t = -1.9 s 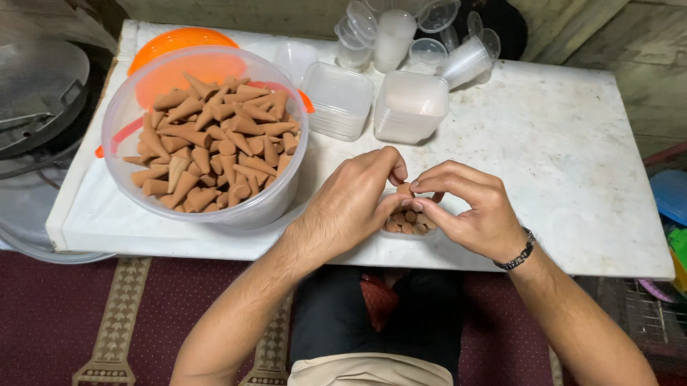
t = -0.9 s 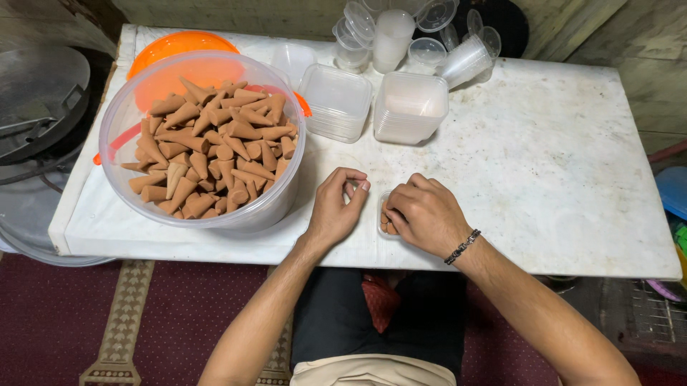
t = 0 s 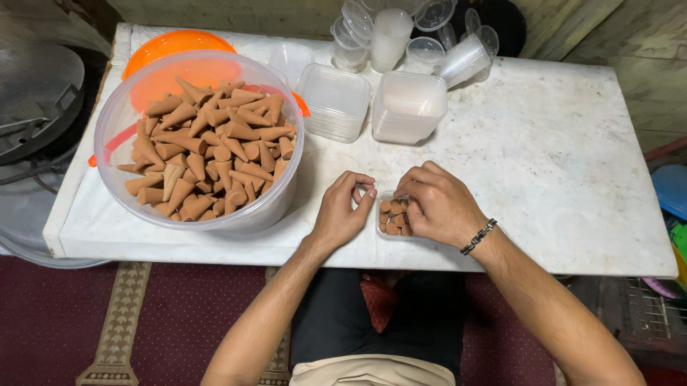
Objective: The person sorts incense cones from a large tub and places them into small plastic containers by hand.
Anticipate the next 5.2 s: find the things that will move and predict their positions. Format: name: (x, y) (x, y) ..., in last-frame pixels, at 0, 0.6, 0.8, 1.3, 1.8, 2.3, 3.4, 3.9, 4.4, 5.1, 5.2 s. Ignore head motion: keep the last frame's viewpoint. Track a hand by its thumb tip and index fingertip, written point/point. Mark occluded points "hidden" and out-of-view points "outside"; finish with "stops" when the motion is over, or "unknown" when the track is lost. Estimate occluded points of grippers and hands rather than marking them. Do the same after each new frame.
small clear rectangular plastic container: (399, 217) (399, 217) (399, 217) (399, 217) (399, 217) (399, 217) (416, 216) (411, 214) stops
clear rectangular plastic lid: (334, 91) (334, 91) (334, 91) (328, 92) (383, 162) (408, 215) (412, 214) (408, 212) stops
left hand: (373, 192)/(372, 184) (354, 167)/(361, 179) (335, 150)/(340, 137) (344, 159)/(344, 149) (346, 160)/(349, 154) (354, 170)/(357, 162) (406, 220)/(391, 182) (417, 228)/(404, 185) (417, 233)/(404, 186) stops
right hand: (412, 204)/(402, 203) (387, 179)/(396, 183) (356, 141)/(360, 135) (341, 120)/(347, 119) (403, 186)/(404, 186) (428, 243)/(426, 240) (418, 222)/(423, 185) (415, 213)/(414, 185) (417, 210)/(414, 185) (417, 206)/(408, 187) (419, 206)/(409, 189)

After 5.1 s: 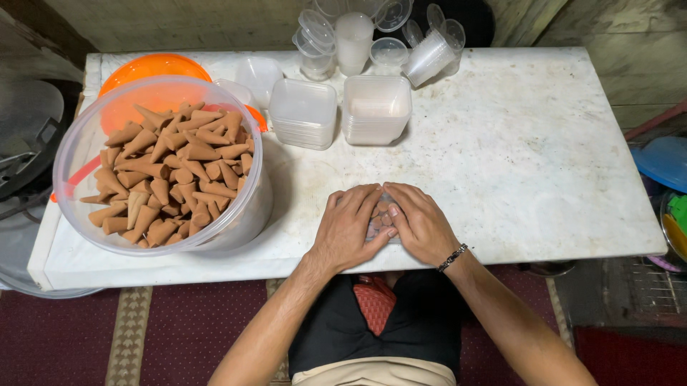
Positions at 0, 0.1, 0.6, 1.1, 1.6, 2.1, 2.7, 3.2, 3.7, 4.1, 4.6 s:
small clear rectangular plastic container: (382, 219) (382, 219) (379, 210) (378, 209) (383, 201) (491, 171) (560, 93) (564, 82) stops
clear rectangular plastic lid: (382, 217) (382, 217) (380, 207) (379, 207) (385, 199) (498, 168) (568, 89) (572, 78) (575, 78) (568, 75) (568, 75)
left hand: (396, 230)/(383, 191) (396, 232)/(383, 191) (380, 224)/(355, 179) (390, 242)/(354, 180) (400, 237)/(352, 181) (508, 195)/(472, 144) (577, 105)/(547, 76) (581, 96)/(552, 81) (581, 102)/(551, 82) (520, 144)/(522, 120) (364, 132)/(337, 75)
right hand: (393, 208)/(384, 189) (394, 208)/(385, 191) (409, 210)/(396, 200) (414, 213)/(403, 198) (410, 231)/(413, 201) (512, 197)/(520, 179) (574, 110)/(584, 102) (579, 99)/(591, 88) (584, 101)/(600, 92) (550, 107)/(558, 97) (383, 124)/(380, 92)

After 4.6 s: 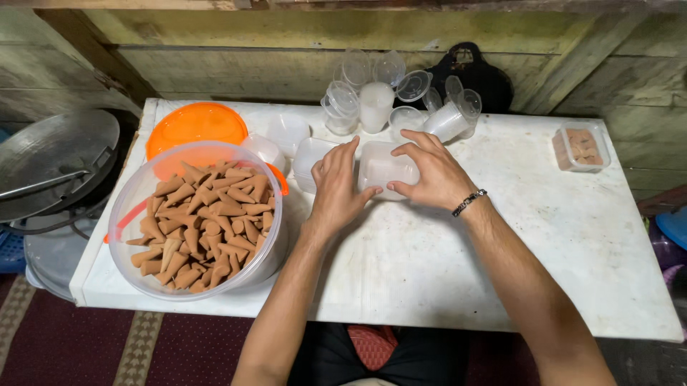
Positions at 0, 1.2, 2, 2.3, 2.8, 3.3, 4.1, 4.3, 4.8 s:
small clear rectangular plastic container: (388, 167) (418, 195) (391, 275) (382, 273) stops
brown incense cone: hidden hidden hidden hidden hidden hidden (375, 253) (382, 270) (371, 263)
left hand: (378, 190)/(357, 139) (379, 201)/(352, 138) (359, 279)/(349, 252) (284, 316)/(278, 285) (136, 226)/(135, 199) (195, 254)/(190, 227) (353, 263)/(351, 248) (356, 252)/(357, 242) (358, 252)/(365, 251)
right hand: (396, 185)/(395, 155) (416, 216)/(421, 180) (387, 302)/(392, 258) (323, 276)/(320, 251) (218, 208)/(210, 202) (209, 221)/(202, 210) (371, 264)/(368, 249) (387, 274)/(381, 267) (376, 264)/(375, 264)

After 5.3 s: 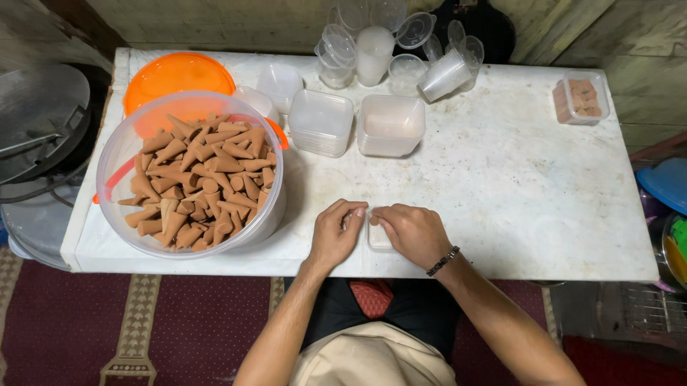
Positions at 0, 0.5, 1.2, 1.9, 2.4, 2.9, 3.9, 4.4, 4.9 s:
brown incense cone: hidden hidden hidden (246, 173) (400, 213) (387, 223) (385, 217) stops
left hand: (360, 209)/(367, 206) (308, 230)/(313, 215) (198, 174)/(201, 160) (237, 188)/(227, 184) (387, 221)/(389, 203) (368, 215)/(371, 199) (371, 216)/(376, 203) stops
right hand: (383, 220)/(376, 216) (328, 189)/(318, 186) (234, 155)/(218, 156) (263, 175)/(252, 164) (410, 215)/(408, 208) (394, 224)/(391, 225) (389, 220)/(388, 220) (391, 220)/(389, 217) (399, 221)/(399, 224)

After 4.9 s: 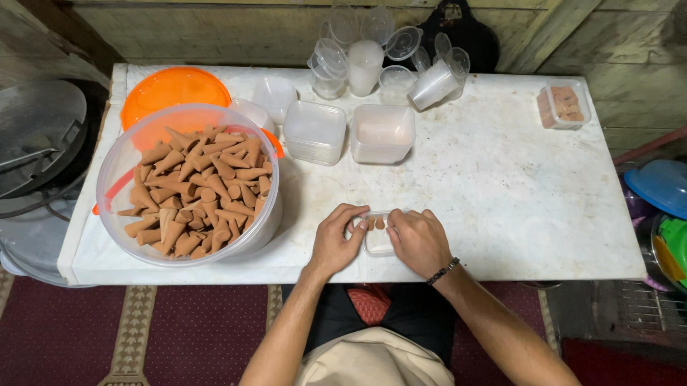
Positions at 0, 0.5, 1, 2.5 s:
left hand: (364, 223)/(368, 210) (363, 224)/(368, 211) (361, 223)/(363, 208) (185, 223)/(184, 214)
right hand: (391, 228)/(392, 230) (388, 230)/(390, 235) (391, 229)/(394, 231) (204, 156)/(192, 144)

